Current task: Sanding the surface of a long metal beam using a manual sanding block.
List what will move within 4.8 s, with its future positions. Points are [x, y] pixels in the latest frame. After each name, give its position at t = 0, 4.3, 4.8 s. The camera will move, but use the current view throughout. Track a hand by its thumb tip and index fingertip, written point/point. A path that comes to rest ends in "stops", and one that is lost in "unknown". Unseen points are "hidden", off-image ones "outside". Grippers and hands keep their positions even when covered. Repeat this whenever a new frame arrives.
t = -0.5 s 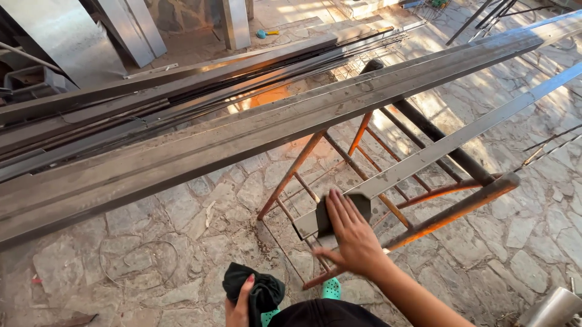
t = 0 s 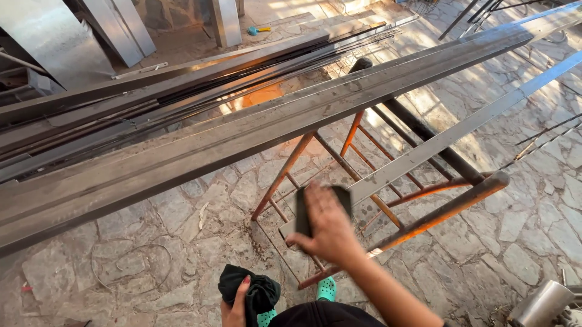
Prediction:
dark sandpaper sheet: [323, 210] [368, 209] [393, 173]
right hand: [284, 239]/[308, 186] [336, 253]/[360, 189] [374, 196]/[398, 162]

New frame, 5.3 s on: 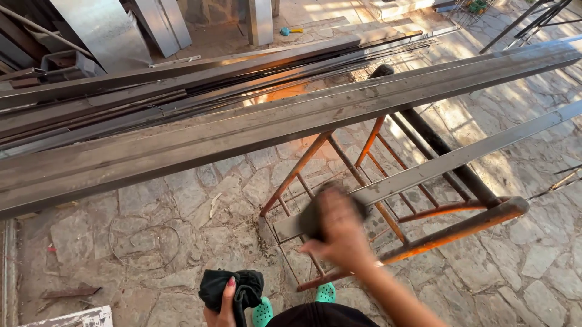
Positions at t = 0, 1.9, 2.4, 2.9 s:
dark sandpaper sheet: [330, 213] [281, 249] [285, 238] [280, 238]
crumpled black cloth: [231, 291] [208, 292] [210, 291] [212, 290]
left hand: [232, 277]/[226, 289] [207, 279]/[205, 287] unknown
right hand: [300, 247]/[323, 191] [253, 296]/[274, 226] [253, 287]/[276, 221] [248, 288]/[273, 222]

